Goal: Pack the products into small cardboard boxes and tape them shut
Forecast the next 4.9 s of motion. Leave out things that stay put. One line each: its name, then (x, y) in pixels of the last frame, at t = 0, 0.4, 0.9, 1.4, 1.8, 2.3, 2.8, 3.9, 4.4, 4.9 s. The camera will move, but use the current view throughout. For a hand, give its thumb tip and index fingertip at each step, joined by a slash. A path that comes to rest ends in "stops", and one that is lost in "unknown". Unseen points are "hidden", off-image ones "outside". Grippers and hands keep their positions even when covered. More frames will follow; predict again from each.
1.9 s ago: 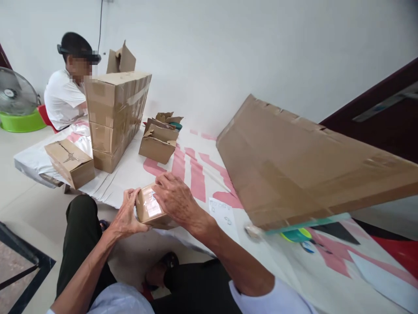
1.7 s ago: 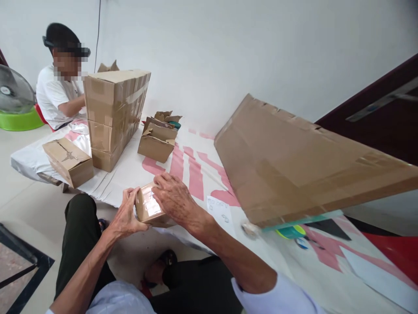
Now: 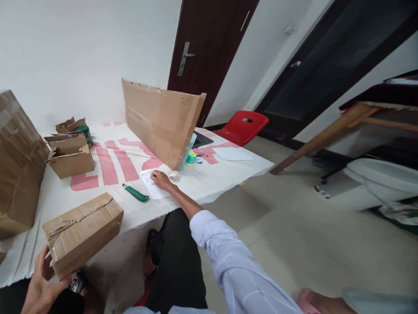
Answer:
small cardboard box: (85, 232) (85, 233) (85, 233) (88, 234) (84, 239) (84, 240) (85, 242) (83, 237) (83, 235) (80, 238)
green utility knife: (136, 193) (136, 193) (136, 193) (136, 193) (136, 193) (132, 200) (106, 198) (121, 193) (113, 205) (98, 229)
left hand: (75, 267)/(54, 241) (74, 266)/(54, 240) (75, 267)/(56, 243) (74, 269)/(60, 239) (58, 273)/(42, 243) (58, 265)/(43, 257) (61, 265)/(54, 240) (64, 266)/(50, 231) (61, 267)/(48, 230) (40, 266)/(46, 234)
right hand: (154, 177)/(152, 181) (146, 180)/(147, 175) (152, 177)/(149, 178) (151, 186)/(151, 187) (140, 191)/(140, 191) (141, 205)/(140, 202) (118, 193)/(124, 200) (129, 189)/(132, 190) (105, 210)/(100, 211) (110, 238)/(110, 242)

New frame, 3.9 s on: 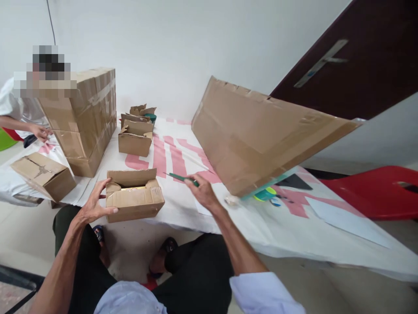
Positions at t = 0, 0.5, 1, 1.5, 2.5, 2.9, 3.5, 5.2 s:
small cardboard box: (134, 196) (135, 195) (133, 196) (134, 198) (139, 199) (139, 197) (140, 202) (144, 191)
green utility knife: (184, 179) (182, 187) (180, 197) stops
yellow snack box: hidden (139, 190) (139, 190) (139, 190) (139, 190) (144, 192) (152, 180) (145, 150)
left hand: (118, 208)/(113, 179) (117, 207)/(111, 177) (106, 198)/(110, 179) (120, 214)/(113, 177) (124, 200)/(121, 178) (122, 196)/(118, 178) (122, 196)/(117, 183) (136, 160)/(133, 154)
right hand: (185, 180)/(185, 182) (157, 186)/(152, 184) (155, 210)/(153, 212) (148, 198)/(151, 190) (173, 185)/(165, 180) (154, 198)/(152, 190) (159, 184)/(157, 176) (146, 158)/(143, 162)

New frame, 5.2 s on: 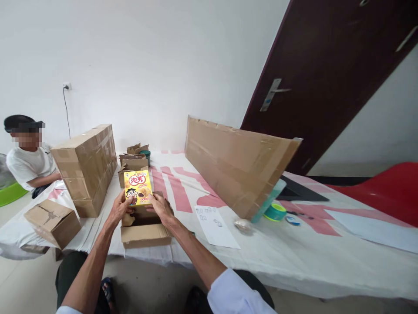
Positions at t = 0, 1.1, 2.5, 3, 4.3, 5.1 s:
small cardboard box: (146, 229) (146, 229) (146, 229) (154, 227) (134, 197) (138, 177)
yellow snack box: (138, 188) (136, 181) (133, 156) (127, 188) (135, 177) hidden
left hand: (136, 196)/(134, 190) (134, 190)/(133, 181) (126, 170)/(122, 159) (126, 198)/(119, 193) (141, 210)/(138, 217) (144, 186)/(142, 194)
right hand: (146, 193)/(144, 197) (144, 187)/(142, 187) (155, 181)/(157, 168) (161, 207)/(161, 205) (159, 208)/(159, 204) (179, 229)/(178, 222)

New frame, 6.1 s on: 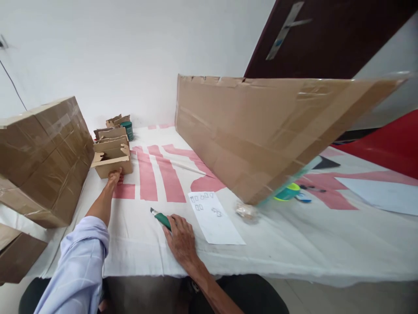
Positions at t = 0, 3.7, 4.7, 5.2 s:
small cardboard box: (112, 159) (113, 171) stops
small cardboard box: (18, 254) (18, 254) (101, 250) (130, 241)
small cardboard box: hidden (12, 267) outside outside
green utility knife: (162, 219) (167, 226) (162, 229) (172, 249)
left hand: (124, 170)/(121, 171) (5, 267)/outside (69, 288)/(63, 268) (73, 312)/(57, 274)
right hand: (168, 225)/(165, 218) (171, 233)/(172, 228) (153, 230)/(153, 222) (144, 245)/(144, 227)

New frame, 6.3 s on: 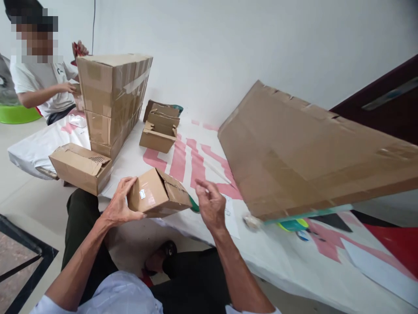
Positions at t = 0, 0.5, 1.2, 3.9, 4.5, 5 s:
small cardboard box: (159, 194) (158, 191) (157, 191) hidden (146, 192) (149, 194)
green utility knife: (193, 204) (193, 204) (193, 204) (193, 204) (193, 204) (186, 190)
left hand: (143, 216)/(140, 177) (160, 212)/(154, 175) (161, 213)/(155, 175) unknown
right hand: (195, 185)/(191, 182) (160, 185)/(158, 187) (159, 184)/(154, 185) (226, 197)/(220, 198) (219, 198)/(214, 195) (181, 195)/(179, 193)

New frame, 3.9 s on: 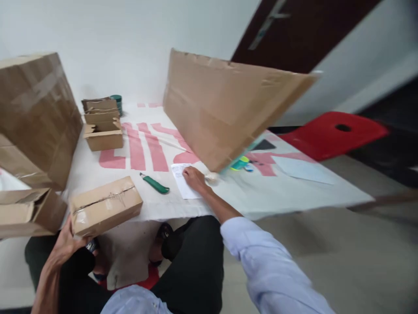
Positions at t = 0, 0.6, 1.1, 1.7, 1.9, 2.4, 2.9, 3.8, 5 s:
green utility knife: (155, 183) (155, 183) (146, 187) (150, 187) (150, 186) (141, 179) (99, 203) (154, 173) (160, 201)
right hand: (184, 173)/(181, 176) (178, 178)/(174, 176) (145, 193)/(144, 191) (152, 193)/(150, 189) (153, 192)/(151, 188) (144, 182)/(141, 182) (101, 201)/(106, 201) (152, 176)/(153, 176) (124, 215)/(122, 217)

